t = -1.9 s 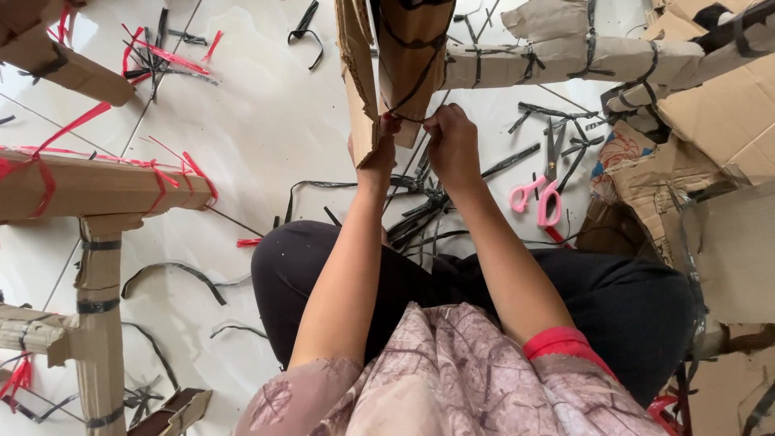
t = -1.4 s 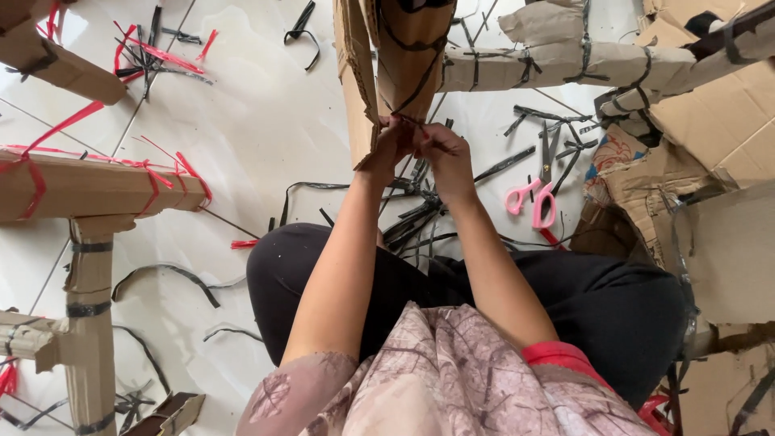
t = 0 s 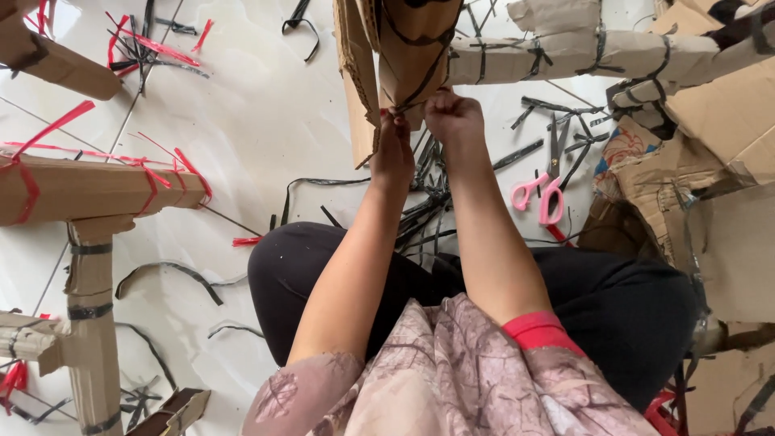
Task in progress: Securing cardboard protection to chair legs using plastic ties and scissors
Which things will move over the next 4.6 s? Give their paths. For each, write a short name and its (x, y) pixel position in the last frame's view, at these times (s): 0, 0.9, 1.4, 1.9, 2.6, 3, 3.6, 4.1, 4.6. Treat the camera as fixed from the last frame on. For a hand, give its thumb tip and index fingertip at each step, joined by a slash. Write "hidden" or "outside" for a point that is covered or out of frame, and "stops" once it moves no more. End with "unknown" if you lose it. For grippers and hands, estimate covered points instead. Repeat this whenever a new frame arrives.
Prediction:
left hand: (383, 112)/(393, 107) (411, 107)/(410, 119) (415, 110)/(424, 120) (429, 107)/(426, 109) (421, 102)/(419, 113) (430, 101)/(428, 114) (425, 110)/(423, 107) (414, 101)/(417, 104) (408, 112)/(399, 112)
right hand: (446, 96)/(453, 89) (447, 89)/(454, 91) (426, 109)/(430, 107) (426, 119)/(429, 115) (431, 110)/(431, 104) (428, 115)/(422, 106) (435, 110)/(424, 111) (431, 109)/(424, 108) (434, 90)/(433, 90)

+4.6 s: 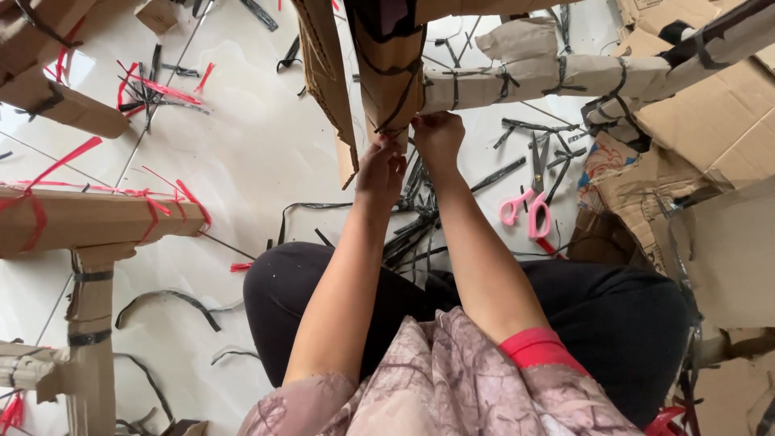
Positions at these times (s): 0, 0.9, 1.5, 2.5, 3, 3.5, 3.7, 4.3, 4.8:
pink-handled scissors: (533, 195) (533, 195) (533, 195) (535, 195) (543, 201) (534, 204) (530, 214) (479, 239) (461, 201)
left hand: (396, 144)/(388, 144) (415, 229)/(406, 214) (422, 224)/(414, 208) (420, 221)/(412, 215) (425, 225)/(413, 214) (419, 223)/(408, 213) (417, 202)/(407, 192) (379, 146)/(373, 150) (391, 160)/(392, 156)
right hand: (420, 123)/(419, 123) (499, 257)/(500, 249) (497, 257)/(498, 249) (510, 215)/(523, 211) (516, 221)/(529, 214) (511, 227)/(540, 215) (518, 227)/(536, 223) (489, 256)/(483, 256) (469, 219)/(479, 223)

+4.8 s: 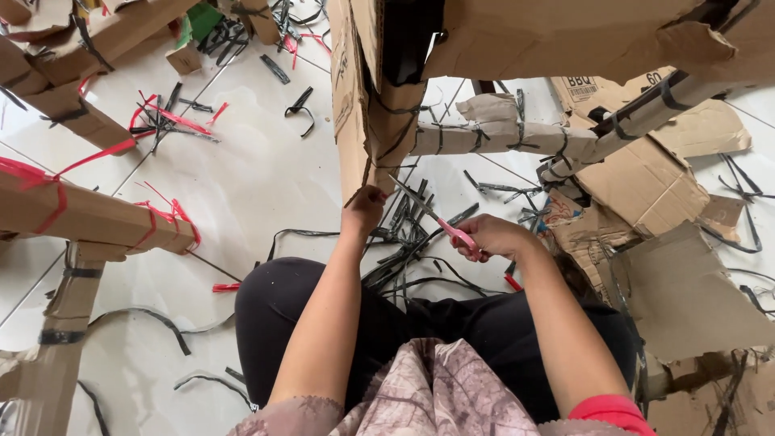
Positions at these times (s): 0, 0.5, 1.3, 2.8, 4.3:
pink-handled scissors: (446, 225) (453, 248) (433, 225) (501, 250) (501, 250)
blue printed cardboard piece: (567, 222) (567, 222) (567, 222) (570, 236) (572, 202)
short black plastic offcut: hidden hidden (409, 187) (455, 205) (458, 207)
left hand: (381, 198)/(381, 195) (413, 173)/(408, 164) (438, 195)/(436, 188) (423, 232)/(429, 229) (431, 233)/(432, 225)
right hand: (450, 245)/(459, 249) (470, 254)/(454, 278) (438, 214)/(428, 243) (554, 260)/(573, 243) (562, 243)/(562, 221)

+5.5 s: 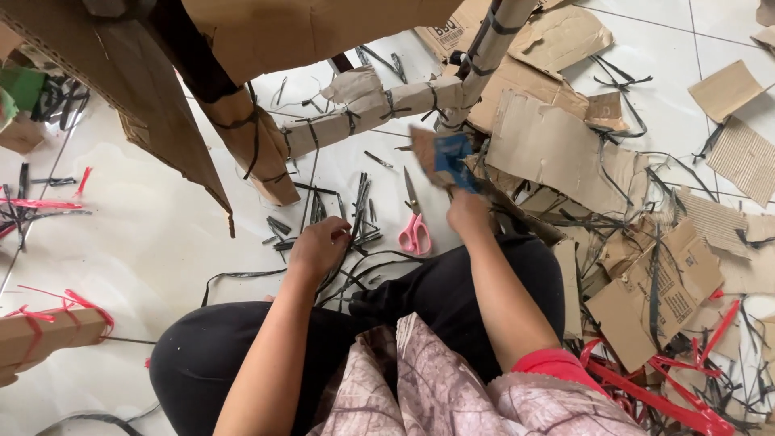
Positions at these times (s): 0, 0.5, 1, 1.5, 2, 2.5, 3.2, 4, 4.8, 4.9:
pink-handled scissors: (414, 219) (414, 219) (412, 214) (425, 205) (449, 204) (433, 191) (517, 192) (618, 128) (468, 202) (426, 218)
blue printed cardboard piece: (446, 161) (362, 200) (310, 207) (358, 152) (348, 188) stops
long black plastic strip: (381, 254) (381, 254) (381, 254) (381, 254) (401, 217) (377, 174) (410, 194) (491, 196) (363, 121) (383, 146)
left hand: (344, 236)/(348, 226) (342, 217)/(341, 225) (289, 235)/(276, 221) (374, 211)/(377, 208) (387, 224)/(400, 218) (346, 193)/(351, 179) (387, 212)/(393, 194) (396, 240)/(402, 253) (326, 199)/(341, 210) (344, 197)/(360, 210)
right hand: (459, 207)/(451, 194) (362, 261)/(360, 236) (391, 235)/(421, 211) (418, 207)/(424, 211) (444, 225)/(453, 228) (438, 220)/(444, 211) (475, 228)/(472, 196) (556, 131)/(568, 131) (428, 224)/(429, 210) (391, 251)/(392, 241)

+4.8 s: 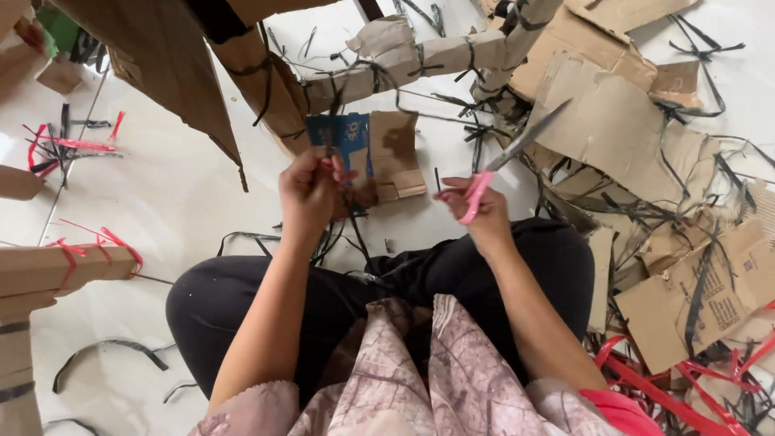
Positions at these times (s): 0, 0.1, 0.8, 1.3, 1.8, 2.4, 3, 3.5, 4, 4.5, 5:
pink-handled scissors: (487, 177) (437, 190) (552, 154) (581, 147) (687, 186) (669, 222) (461, 277) (618, 168) (622, 163) (526, 152) (600, 148)
blue printed cardboard piece: (367, 155) (367, 155) (367, 162) (403, 165) (400, 159) stops
long black plastic strip: (357, 73) (375, 103) (483, 197) (510, 198) (543, 264) (548, 271) (378, 383) (577, 151) (597, 139) (540, 113) (587, 156)
grey-brown cardboard sheet: (612, 133) (612, 133) (612, 133) (612, 133) (612, 133) (612, 133) (612, 133) (612, 133) (584, 101) (615, 143) (597, 129)
left hand: (332, 161)/(345, 174) (349, 161)/(364, 176) (340, 189)/(332, 182) (398, 226)/(395, 200) (406, 228)/(413, 226) (373, 203)/(380, 195) (362, 174)/(373, 165) (485, 161)/(498, 130) (473, 119)/(476, 111) (434, 141)/(444, 133) (505, 142)/(498, 125)
right hand: (440, 197)/(443, 183) (396, 222)/(398, 211) (518, 152)/(515, 165) (530, 154)/(526, 163) (608, 180)/(602, 180) (610, 211)/(605, 215) (421, 289)/(426, 282) (586, 143)/(577, 153) (583, 144)/(575, 152) (494, 167)/(493, 170) (562, 149)/(566, 148)

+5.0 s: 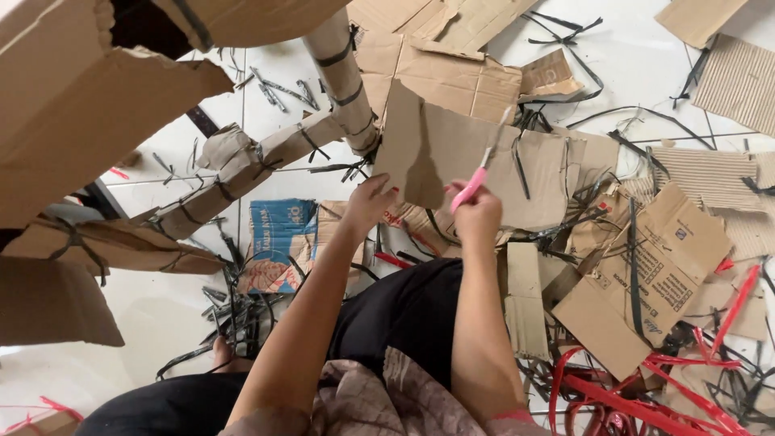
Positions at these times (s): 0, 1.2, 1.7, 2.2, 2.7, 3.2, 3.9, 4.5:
pink-handled scissors: (478, 177) (603, 168) (584, 151) (526, 202) (514, 201) stops
grey-brown cardboard sheet: (472, 157) (599, 191) (599, 191) (599, 191) (599, 191) hidden hidden hidden
tan creased cardboard sheet: (438, 75) (438, 75) (448, 81) (441, 163) (451, 209) (630, 153) (636, 150) (629, 123)
large Qtela printed cardboard: (430, 18) (430, 18) (430, 18) (430, 18) (430, 18) (430, 18) (380, 11) (379, 24)
left hand: (397, 192)/(390, 176) (475, 203)/(495, 198) (423, 130)/(420, 121) (348, 196)/(354, 207) (366, 223)/(358, 238) (399, 125)/(388, 120) (395, 97)/(386, 75) (427, 91)/(424, 67)
right hand: (445, 187)/(451, 184) (547, 155)/(562, 147) (529, 140)/(537, 140) (512, 218)/(518, 212) (488, 233)/(486, 218) (623, 203)/(648, 205) (637, 196)/(656, 206) (619, 178)/(634, 197)

